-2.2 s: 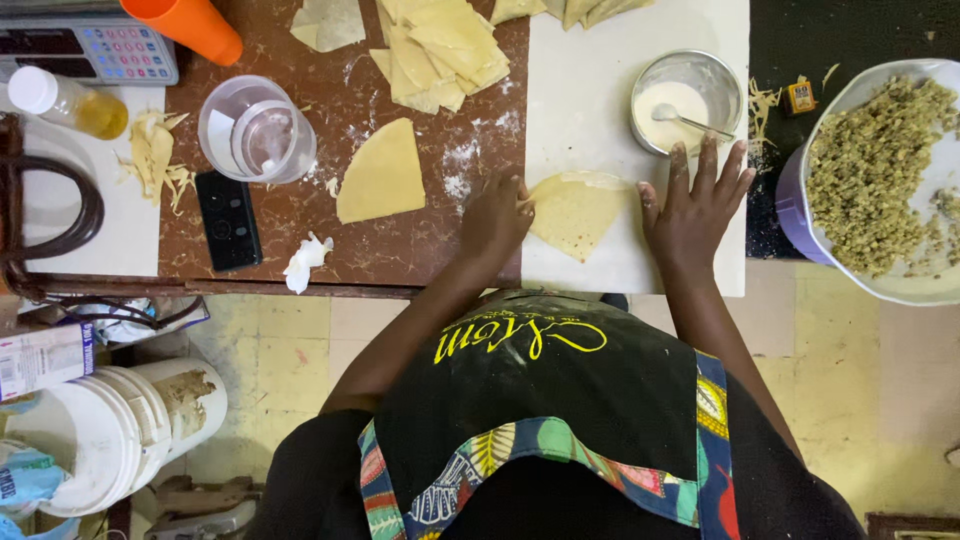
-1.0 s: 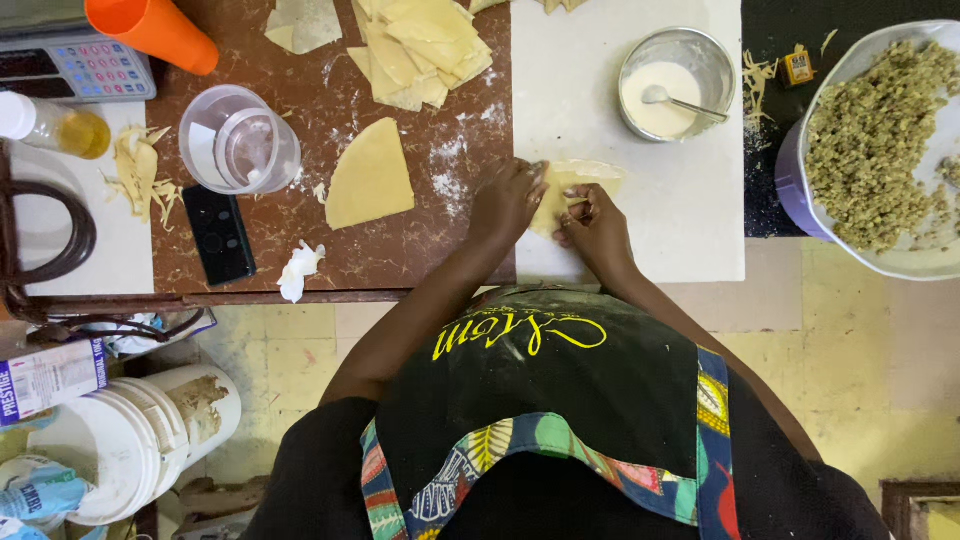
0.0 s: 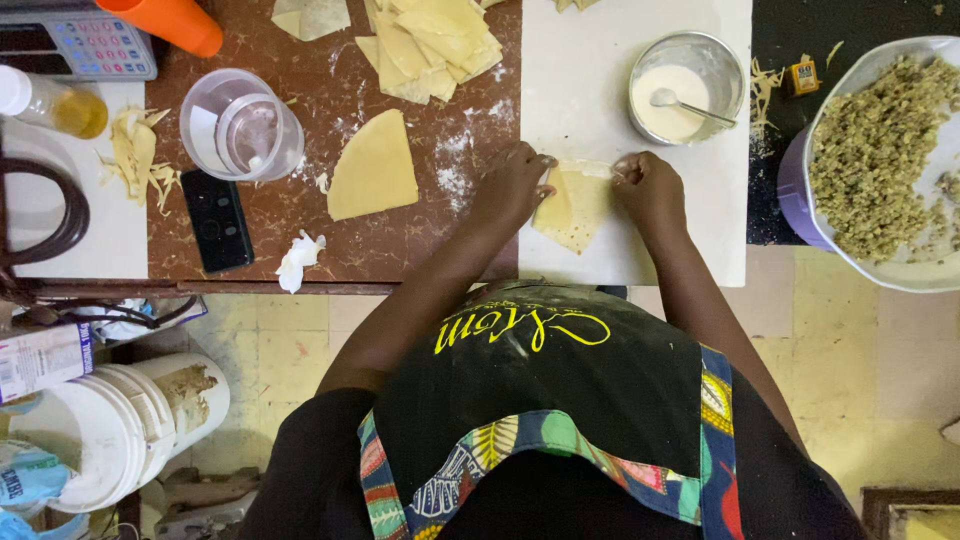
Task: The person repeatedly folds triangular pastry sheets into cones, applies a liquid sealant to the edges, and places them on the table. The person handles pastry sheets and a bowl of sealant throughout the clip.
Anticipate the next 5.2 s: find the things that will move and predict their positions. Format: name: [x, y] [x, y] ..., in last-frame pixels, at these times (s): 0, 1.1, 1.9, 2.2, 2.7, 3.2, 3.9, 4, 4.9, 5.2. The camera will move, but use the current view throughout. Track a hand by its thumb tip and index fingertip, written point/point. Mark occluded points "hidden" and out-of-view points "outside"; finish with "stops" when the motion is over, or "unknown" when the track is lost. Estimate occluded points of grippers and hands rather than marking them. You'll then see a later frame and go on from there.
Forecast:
thin yellow pastry sheet: [574, 202] [560, 211] [564, 214] [564, 214] [532, 192] hidden hidden hidden hidden hidden
left hand: [554, 186]/[545, 169] [540, 175]/[550, 166] [549, 175]/[551, 158] [545, 166]/[558, 155] [503, 164]/[512, 153] [354, 163]/[340, 161] [320, 200]/[331, 198] [323, 197]/[331, 194] [336, 215]/[329, 192] [356, 198]/[343, 183]
right hand: [619, 179]/[623, 169] [577, 216]/[573, 194] [612, 243]/[617, 237] [621, 230]/[634, 218] [621, 234]/[639, 215] [626, 231]/[642, 213] [621, 234]/[633, 216] [620, 236]/[634, 218] [544, 202]/[554, 189] [374, 175]/[377, 161]

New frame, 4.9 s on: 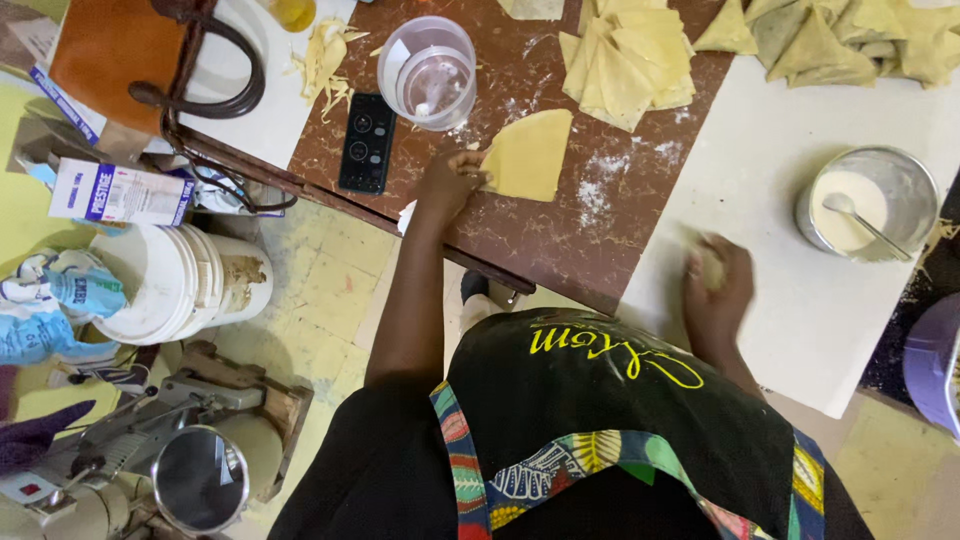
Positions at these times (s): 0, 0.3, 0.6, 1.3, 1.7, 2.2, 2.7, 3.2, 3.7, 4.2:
thin yellow pastry sheet: [530, 156] [528, 147] [528, 139] [526, 135] [528, 137] [529, 143] [570, 138] [736, 145] [707, 249] [735, 298]
left hand: [486, 183]/[488, 160] [510, 175]/[503, 157] [518, 170]/[514, 156] [518, 170]/[512, 167] [504, 168]/[502, 163] [496, 160]/[498, 155] [471, 156]/[470, 154] [485, 151]/[482, 141] [683, 248]/[698, 227] [704, 278]/[708, 272]
right hand: [693, 252]/[711, 244] [542, 161]/[547, 150] [520, 154]/[525, 141] [528, 164]/[531, 143] [531, 159]/[533, 143] [543, 155]/[544, 139] [623, 127]/[630, 108] [774, 125]/[780, 107] [800, 218]/[810, 201] [798, 315]/[800, 304]

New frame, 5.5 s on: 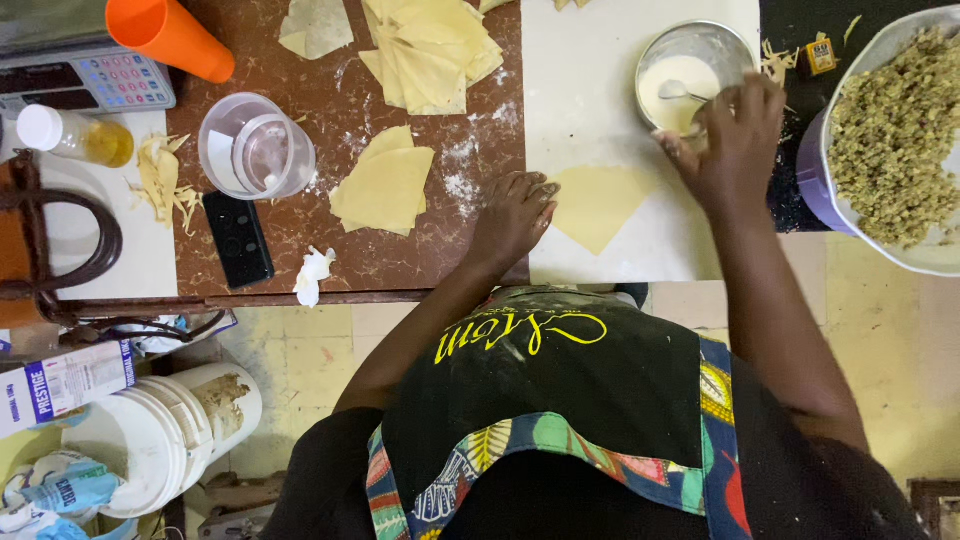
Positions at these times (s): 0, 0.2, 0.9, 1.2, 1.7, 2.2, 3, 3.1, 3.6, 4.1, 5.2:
left hand: [552, 203]/[553, 185] [563, 209]/[557, 197] [567, 217]/[567, 194] [567, 217]/[569, 194] [566, 215]/[567, 194] [567, 216]/[568, 196] [564, 212]/[571, 189] [565, 214]/[572, 190] [568, 214]/[569, 193] [545, 196]/[541, 179] [579, 189]/[574, 188]
right hand: [643, 138]/[698, 130] [608, 206]/[635, 175] [599, 218]/[620, 179] [624, 217]/[640, 179] [637, 219]/[658, 183] [617, 218]/[634, 181] [641, 135]/[691, 126] [635, 161]/[672, 143] [594, 206]/[615, 174] [628, 204]/[652, 181] [592, 210]/[609, 186]

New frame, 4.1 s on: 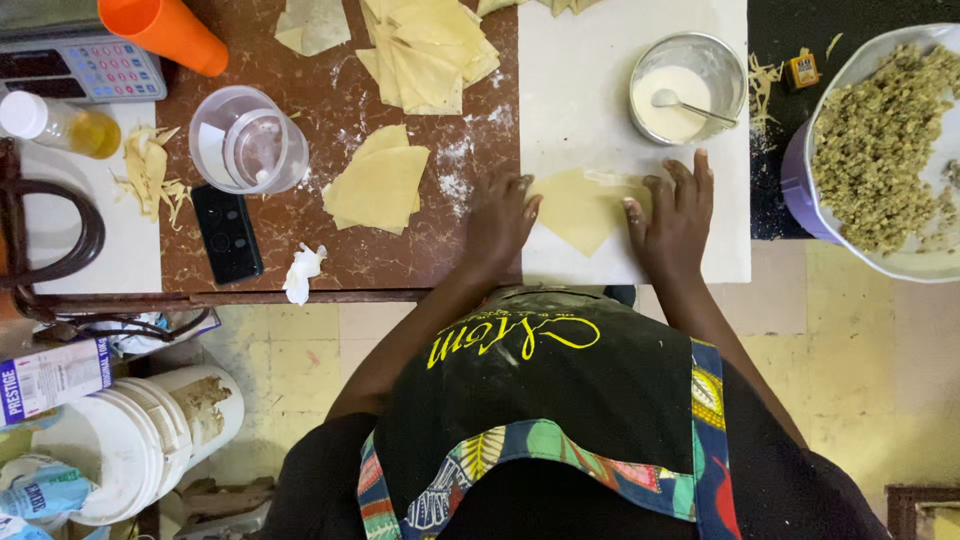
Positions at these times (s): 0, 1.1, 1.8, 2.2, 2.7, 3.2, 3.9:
left hand: [537, 195]/[534, 178] [570, 189]/[566, 188] [575, 184]/[568, 175] [572, 188]/[574, 174] [568, 189]/[567, 176] [565, 185]/[567, 175] [558, 181]/[569, 179]
right hand: [619, 203]/[642, 182] [583, 210]/[600, 187] [638, 190]/[653, 165] [637, 188]/[650, 160] [615, 200]/[636, 164] [596, 209]/[612, 174] [594, 213]/[601, 182]

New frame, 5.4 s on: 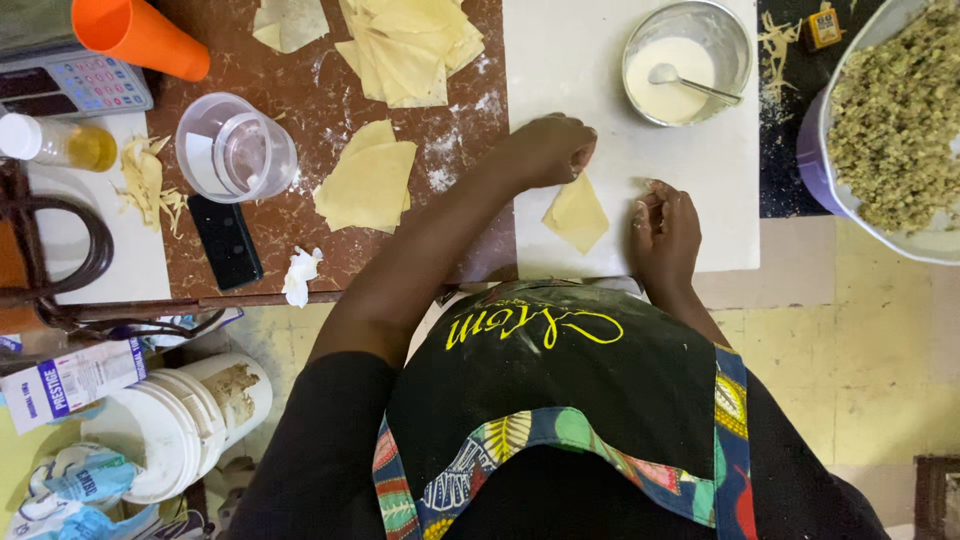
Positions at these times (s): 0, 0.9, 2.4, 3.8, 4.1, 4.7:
thin yellow pastry sheet: [578, 214] [570, 167] [632, 119] [624, 143] [541, 132] [454, 134]
left hand: [578, 166]/[577, 161] [575, 159]/[585, 138] [567, 184]/[604, 99] [664, 201]/[648, 114] [572, 175]/[558, 134] [436, 151]/[477, 120]
right hand: [640, 206]/[650, 186] [608, 188]/[635, 175] [652, 85]/outside [642, 79]/[619, 39] [646, 74]/[644, 30] [668, 133]/[668, 122]

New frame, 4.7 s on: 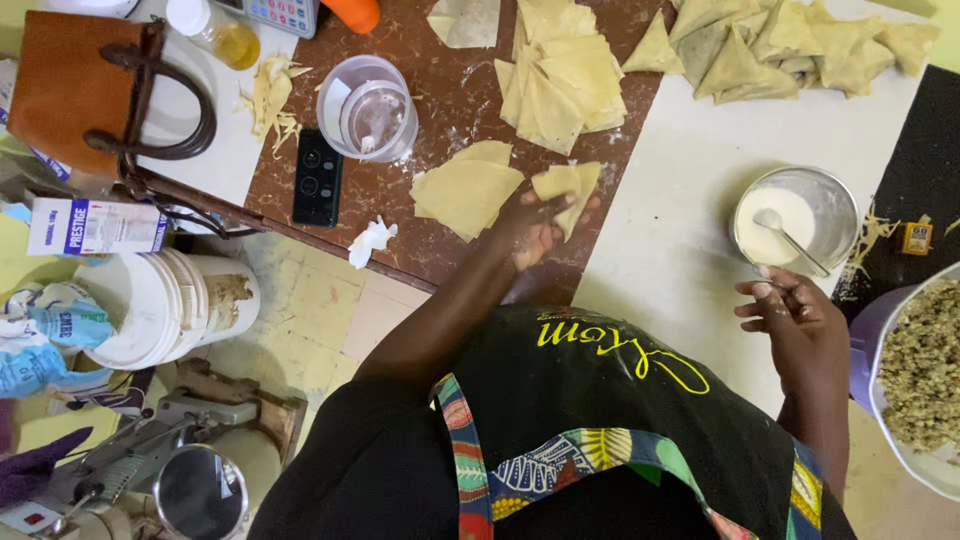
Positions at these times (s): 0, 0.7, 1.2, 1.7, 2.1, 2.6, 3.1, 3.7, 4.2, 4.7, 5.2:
thin yellow pastry sheet: [569, 192] [614, 182] [587, 190] [586, 191] [583, 191] hidden hidden hidden hidden hidden hidden
thin yellow pastry sheet: [468, 193] [468, 193] [468, 193] [468, 193] [468, 193] [468, 193] [471, 190] [494, 189] [613, 248] stops
left hand: [551, 202]/[594, 189] [614, 206]/[638, 166] [582, 232]/[585, 226] [565, 210]/[561, 197] [567, 220]/[565, 206] [535, 51]/[523, 21] [418, 186]/[413, 170] [486, 173]/[481, 152] [624, 243]/[622, 218] [641, 249]/[639, 243] [636, 244]/[629, 241]
right hand: [761, 285]/[762, 273] [638, 242]/[637, 230] [673, 237]/[678, 227] [673, 255]/[674, 245] [683, 261]/[683, 253] [682, 265]/[677, 255] [665, 273]/[660, 262] [644, 248]/[645, 238] [636, 245]/[656, 228] [648, 252]/[665, 225] [641, 248]/[668, 217]

